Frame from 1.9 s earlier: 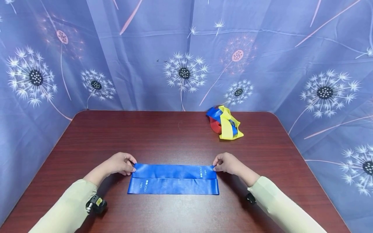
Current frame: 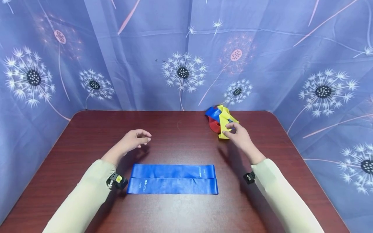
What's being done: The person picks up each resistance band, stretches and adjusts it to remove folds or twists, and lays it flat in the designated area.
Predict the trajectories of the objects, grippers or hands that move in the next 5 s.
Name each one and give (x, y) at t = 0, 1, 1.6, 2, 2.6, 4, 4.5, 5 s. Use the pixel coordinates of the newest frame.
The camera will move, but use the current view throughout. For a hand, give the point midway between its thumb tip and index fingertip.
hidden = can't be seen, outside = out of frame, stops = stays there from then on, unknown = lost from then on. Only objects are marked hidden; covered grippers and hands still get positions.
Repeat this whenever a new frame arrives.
yellow resistance band: (226, 121) (225, 124) (228, 124) (233, 120) (221, 121) (210, 136) (212, 140) (213, 141)
left hand: (152, 138) (172, 128) (183, 126) (187, 122) (197, 115) (187, 137) (188, 142) (190, 143)
right hand: (227, 130) (225, 120) (230, 114) (235, 103) (222, 112) (217, 134) (246, 123) (245, 126)

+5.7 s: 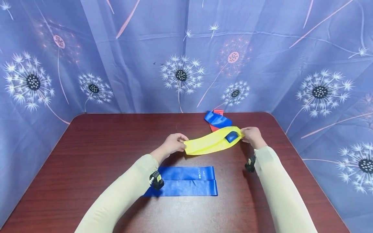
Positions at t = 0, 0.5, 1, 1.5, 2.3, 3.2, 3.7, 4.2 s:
yellow resistance band: (213, 142) (215, 148) (207, 152) (206, 151) (198, 153) (192, 153) (189, 154) (183, 155)
left hand: (189, 145) (187, 145) (179, 144) (178, 148) (168, 149) (161, 150) (157, 151) (150, 152)
right hand: (243, 132) (248, 138) (241, 145) (239, 148) (233, 152) (230, 151) (225, 152) (220, 152)

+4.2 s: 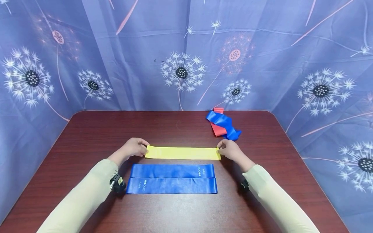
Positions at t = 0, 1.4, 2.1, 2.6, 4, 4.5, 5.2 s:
yellow resistance band: (183, 153) (174, 157) stops
left hand: (150, 150) (140, 154) (138, 156) (138, 157) (143, 137) (148, 133) (152, 133)
right hand: (220, 150) (212, 153) (211, 155) (211, 155) (222, 128) (228, 122) (228, 124)

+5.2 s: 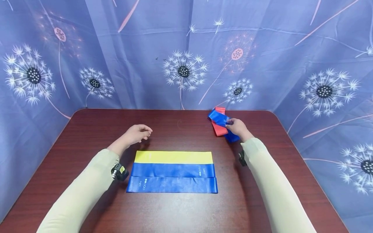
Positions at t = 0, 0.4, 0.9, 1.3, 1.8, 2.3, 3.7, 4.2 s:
blue resistance band: (225, 124) (226, 123) (227, 122) (230, 122) (236, 120) (246, 114) (191, 124) (185, 121)
left hand: (153, 132) (154, 135) (152, 136) (151, 136) (151, 136) (153, 138) (189, 126) (185, 129)
right hand: (229, 124) (230, 125) (232, 124) (236, 118) (251, 107) (265, 93) (202, 100) (199, 98)

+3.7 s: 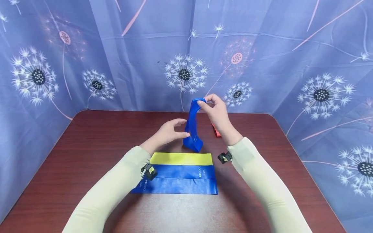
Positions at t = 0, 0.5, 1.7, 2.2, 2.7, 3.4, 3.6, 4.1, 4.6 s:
blue resistance band: (192, 125) (186, 122) (189, 129) (185, 136) (180, 140) stops
left hand: (189, 127) (186, 131) (167, 135) (158, 134) (153, 135) stops
right hand: (203, 102) (200, 100) (226, 114) (219, 125) (213, 135) (212, 138) stops

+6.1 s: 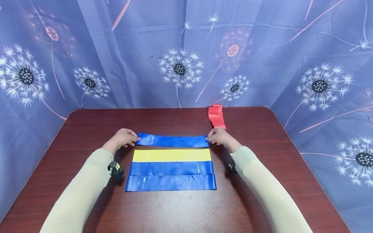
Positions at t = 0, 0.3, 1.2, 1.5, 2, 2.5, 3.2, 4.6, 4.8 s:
left hand: (141, 140) (141, 140) (140, 142) (139, 142) (138, 144) (138, 144) (136, 144) (140, 131) (140, 132)
right hand: (210, 139) (209, 140) (209, 139) (209, 139) (209, 140) (208, 140) (210, 140) (221, 116) (220, 114)

